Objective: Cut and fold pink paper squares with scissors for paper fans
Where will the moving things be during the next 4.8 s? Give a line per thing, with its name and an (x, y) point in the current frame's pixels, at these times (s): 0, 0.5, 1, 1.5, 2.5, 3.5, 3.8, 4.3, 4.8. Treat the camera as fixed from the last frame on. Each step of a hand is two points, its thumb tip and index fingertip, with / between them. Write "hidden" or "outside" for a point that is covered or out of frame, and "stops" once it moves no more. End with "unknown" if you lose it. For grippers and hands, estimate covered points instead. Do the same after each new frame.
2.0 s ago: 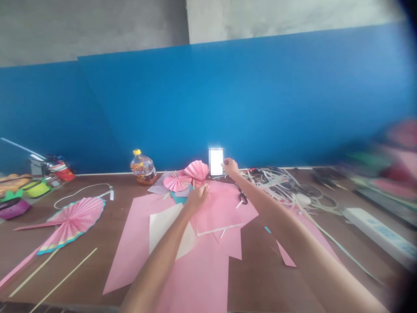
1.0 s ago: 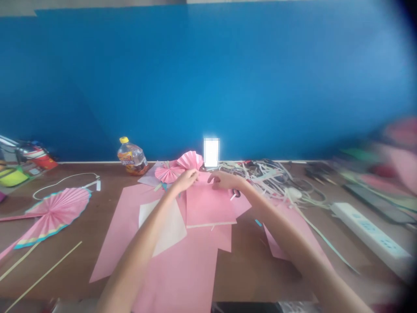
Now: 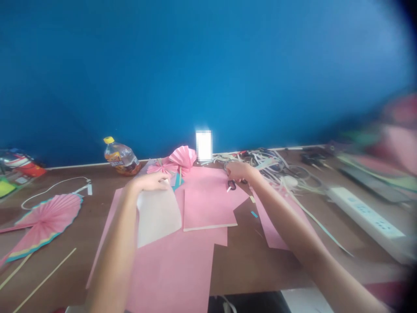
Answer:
white paper sheet: (164, 217) (185, 182) (194, 196) (197, 189) hidden (202, 161) (203, 162) (197, 161) (192, 157)
black-handled scissors: (231, 183) (230, 179) (229, 171) (220, 157) (217, 157) (222, 149) (224, 152) (228, 171) (225, 178)
right hand: (234, 180)/(232, 180) (236, 186)/(231, 174) (237, 175)/(231, 167) (219, 165)/(219, 153) (216, 163)/(219, 147) (217, 154)/(219, 150) (218, 159)/(222, 152) (225, 171)/(223, 168) (225, 182)/(223, 176)

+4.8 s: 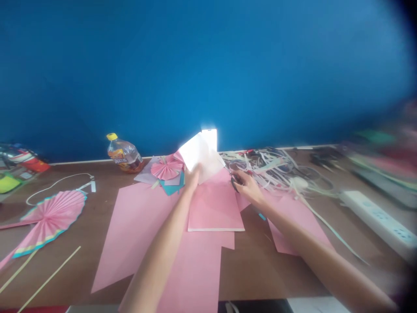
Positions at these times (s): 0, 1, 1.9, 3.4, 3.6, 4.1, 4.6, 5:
white paper sheet: (201, 156) (205, 159) (205, 159) (213, 163) (213, 163) (213, 163) (212, 166) (214, 168)
left hand: (201, 164)/(196, 161) (204, 166)/(199, 161) (204, 165)/(199, 160) (212, 171)/(209, 165) (211, 171)/(209, 165) (211, 171)/(209, 166) (204, 166)/(204, 163) (208, 169)/(207, 165)
right hand: (232, 182)/(230, 176) (231, 184)/(230, 180) (233, 182)/(231, 178) (232, 181)/(235, 168) stops

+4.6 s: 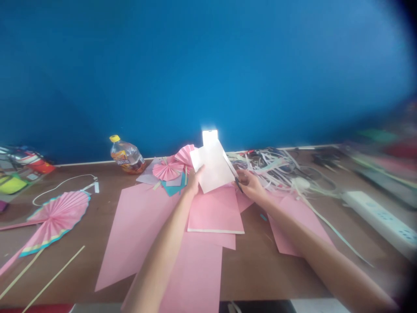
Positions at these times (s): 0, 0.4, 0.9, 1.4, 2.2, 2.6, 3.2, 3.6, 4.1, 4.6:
white paper sheet: (213, 166) (215, 168) (215, 167) (218, 171) (220, 172) (220, 172) (219, 172) (219, 171) (221, 179) (223, 183)
left hand: (205, 167)/(205, 163) (209, 169)/(207, 165) (210, 169)/(208, 166) (213, 172)/(213, 169) (216, 175)/(215, 170) (216, 175)/(215, 170) (218, 177)/(217, 168) (211, 170)/(212, 165) (215, 175)/(214, 170) (218, 178)/(217, 173)

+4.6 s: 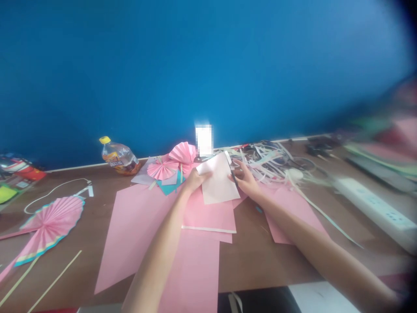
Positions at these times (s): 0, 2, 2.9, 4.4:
white paper sheet: (218, 179) (190, 158) (148, 184) (145, 186)
black-handled scissors: (234, 176) (219, 191) (221, 185) (231, 166)
white paper strip: (229, 160) (226, 200) (229, 181) (198, 165)
left hand: (213, 174)/(212, 170) (184, 160)/(181, 155) (142, 175)/(136, 166) (187, 164)/(189, 163)
right hand: (228, 176)/(233, 161) (223, 200)/(215, 191) (226, 190)/(221, 177) (233, 167)/(229, 151)

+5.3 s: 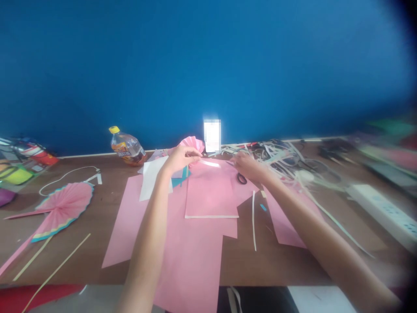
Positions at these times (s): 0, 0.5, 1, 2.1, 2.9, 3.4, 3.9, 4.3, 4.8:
white paper strip: (209, 163) (210, 180) (209, 191) (212, 186) (211, 178) (211, 174) (210, 176) stops
left hand: (201, 159)/(202, 157) (198, 172)/(200, 170) (196, 185)/(198, 183) (199, 177)/(199, 175) (200, 177)/(199, 175) (199, 173)/(197, 172) (192, 177)/(192, 177) stops
right hand: (236, 167)/(230, 165) (232, 171)/(227, 171) (237, 168)/(235, 170) (218, 190)/(226, 192) (225, 179)/(228, 183) (225, 173)/(232, 176) (226, 174)/(231, 178) (228, 176)/(232, 180) (229, 177)/(232, 180)

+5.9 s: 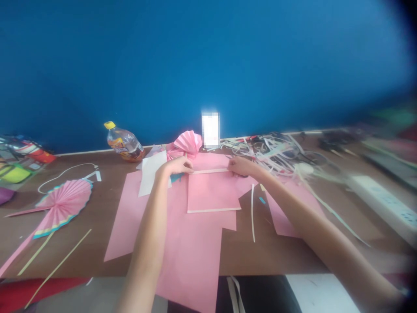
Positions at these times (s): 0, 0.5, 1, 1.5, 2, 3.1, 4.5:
left hand: (193, 173)/(191, 174) (193, 174)/(191, 174) (192, 176)/(191, 176) (193, 177)/(191, 177) (192, 177)/(191, 177) (202, 175)/(202, 171) (219, 168)/(217, 170)
right hand: (230, 170)/(231, 174) (231, 170)/(232, 173) (231, 171)/(232, 173) (231, 171)/(231, 173) (231, 171)/(231, 173) (226, 174)/(227, 172) (226, 165)/(222, 161)

